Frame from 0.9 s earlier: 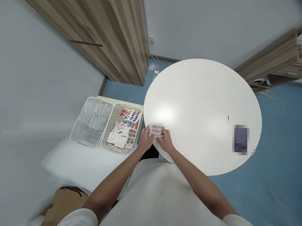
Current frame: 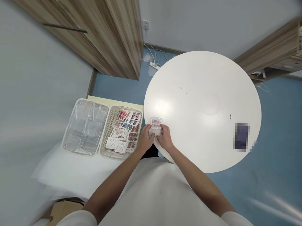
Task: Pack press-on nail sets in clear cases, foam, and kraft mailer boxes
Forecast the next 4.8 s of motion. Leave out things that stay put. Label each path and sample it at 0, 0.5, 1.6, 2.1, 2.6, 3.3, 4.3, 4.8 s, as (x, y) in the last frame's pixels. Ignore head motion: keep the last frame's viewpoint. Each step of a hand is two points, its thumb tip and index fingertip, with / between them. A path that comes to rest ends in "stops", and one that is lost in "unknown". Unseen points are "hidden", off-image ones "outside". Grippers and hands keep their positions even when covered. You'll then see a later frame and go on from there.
white foam wrapping sheet: (76, 174) (76, 174) (76, 174) (76, 174) (76, 174) (83, 175) (86, 186) (123, 184)
left hand: (153, 133)/(152, 125) (154, 139)/(149, 129) (144, 204)/(142, 193) (121, 206)/(118, 196) (98, 181)/(106, 169) (104, 174)/(109, 171) (98, 188)/(99, 179) (120, 184)/(116, 175)

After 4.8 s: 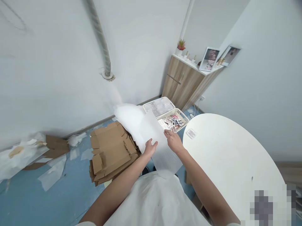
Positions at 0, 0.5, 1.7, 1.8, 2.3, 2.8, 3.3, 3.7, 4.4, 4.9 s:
clear case of pink press-on nails: (191, 134) (191, 134) (191, 134) (191, 134) (191, 134) (191, 134) (194, 138) (215, 162) (223, 176) (222, 176)
white foam wrapping sheet: (159, 142) (186, 144) (217, 166) stops
left hand: (156, 141)/(152, 139) (181, 149)/(172, 143) (202, 167)/(204, 161) (204, 170)/(206, 166) (205, 171)/(207, 166) (188, 138)/(186, 131) (188, 141)/(188, 136) (205, 162)/(207, 158) (209, 176)/(211, 171) (205, 177)/(210, 171)
right hand: (169, 138)/(162, 133) (206, 156)/(206, 144) (221, 186)/(225, 178) (218, 187)/(220, 179) (220, 186)/(221, 180) (194, 148)/(197, 144) (191, 144)/(195, 141) (212, 175)/(213, 166) (218, 189)/(217, 179) (214, 192)/(215, 182)

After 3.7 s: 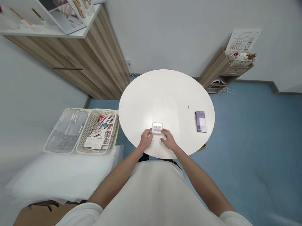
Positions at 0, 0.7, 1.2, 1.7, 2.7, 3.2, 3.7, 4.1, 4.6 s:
clear case of pink press-on nails: (157, 128) (168, 132) (167, 134) (167, 134) (167, 134) (166, 134) (167, 144) (167, 144) (167, 135)
left hand: (151, 135)/(153, 128) (162, 141)/(163, 134) (160, 145)/(161, 136) (158, 152)/(160, 144) (156, 137)/(155, 136) (160, 143)/(165, 136) (162, 150)/(165, 143) (164, 145)/(165, 142) (162, 136)/(163, 133)
right hand: (162, 139)/(160, 130) (173, 142)/(170, 134) (171, 147)/(169, 138) (170, 144)/(168, 146) (172, 138)/(172, 139) (167, 145)/(167, 140) (168, 150)/(167, 145) (170, 146)/(169, 143) (170, 137)/(169, 133)

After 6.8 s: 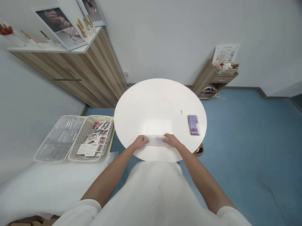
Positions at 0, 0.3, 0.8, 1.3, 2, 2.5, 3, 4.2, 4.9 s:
white foam wrapping sheet: (157, 133) (158, 133) (158, 133) (159, 135) (155, 135) (155, 135) (152, 139) (156, 139) (157, 139)
left hand: (150, 140)/(148, 142) (148, 138)/(144, 141) (148, 138)/(145, 134) (159, 148)/(161, 140) (158, 152)/(161, 141) (155, 155)/(159, 146) (148, 147)/(142, 144) (154, 151)/(155, 146) (156, 152)/(157, 143)
right hand: (163, 140)/(163, 139) (166, 137)/(164, 136) (170, 138)/(170, 132) (167, 140)/(170, 138) (162, 145)/(161, 142) (161, 149)/(161, 139) (159, 153)/(158, 141) (158, 147)/(157, 142) (158, 157)/(155, 146)

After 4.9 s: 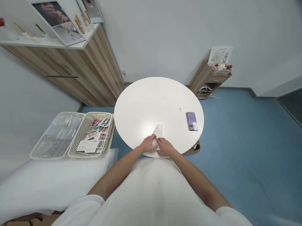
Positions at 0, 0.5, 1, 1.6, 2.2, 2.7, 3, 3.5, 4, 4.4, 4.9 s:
white foam wrapping sheet: (157, 135) (158, 135) (156, 135) (158, 136) (156, 134) (136, 129) (124, 122) (122, 121) stops
left hand: (157, 147)/(157, 138) (156, 143)/(156, 140) (154, 138)/(150, 132) (152, 140)/(149, 135) (153, 140)/(152, 137) (134, 136)/(131, 132) (123, 130)/(121, 125) (122, 130)/(119, 123) (124, 138)/(120, 131) (122, 159)/(119, 153) (83, 208)/(79, 201)
right hand: (159, 152)/(155, 142) (161, 142)/(160, 143) (159, 133)/(160, 129) (167, 142)/(168, 136) (160, 141)/(159, 137) (140, 135)/(140, 129) (126, 130)/(128, 124) (125, 129)/(126, 121) (129, 136)/(129, 130) (129, 153)/(127, 150) (93, 196)/(92, 195)

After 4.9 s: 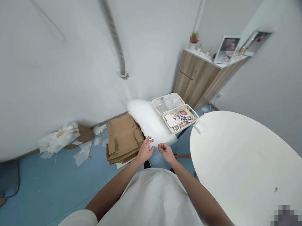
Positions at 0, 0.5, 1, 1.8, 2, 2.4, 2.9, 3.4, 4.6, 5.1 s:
unfolded kraft mailer box: (123, 136) (123, 136) (125, 136) (123, 135) (122, 135) (124, 135) (131, 135) (152, 135) (229, 169) (225, 167)
left hand: (153, 147)/(154, 141) (130, 153)/(127, 145) (130, 154)/(129, 148) (121, 150)/(123, 150) (123, 151)/(125, 152) (115, 148)/(111, 145) (126, 150)/(119, 143) (132, 144)/(132, 139) (212, 181)/(218, 171) (212, 172)/(222, 167)
right hand: (160, 148)/(158, 146) (131, 151)/(131, 146) (143, 141)/(142, 136) (136, 139)/(140, 135) (136, 139)/(138, 130) (143, 138)/(140, 128) (148, 145)/(148, 132) (169, 145)/(170, 137) (252, 188)/(256, 186) (248, 180)/(241, 177)

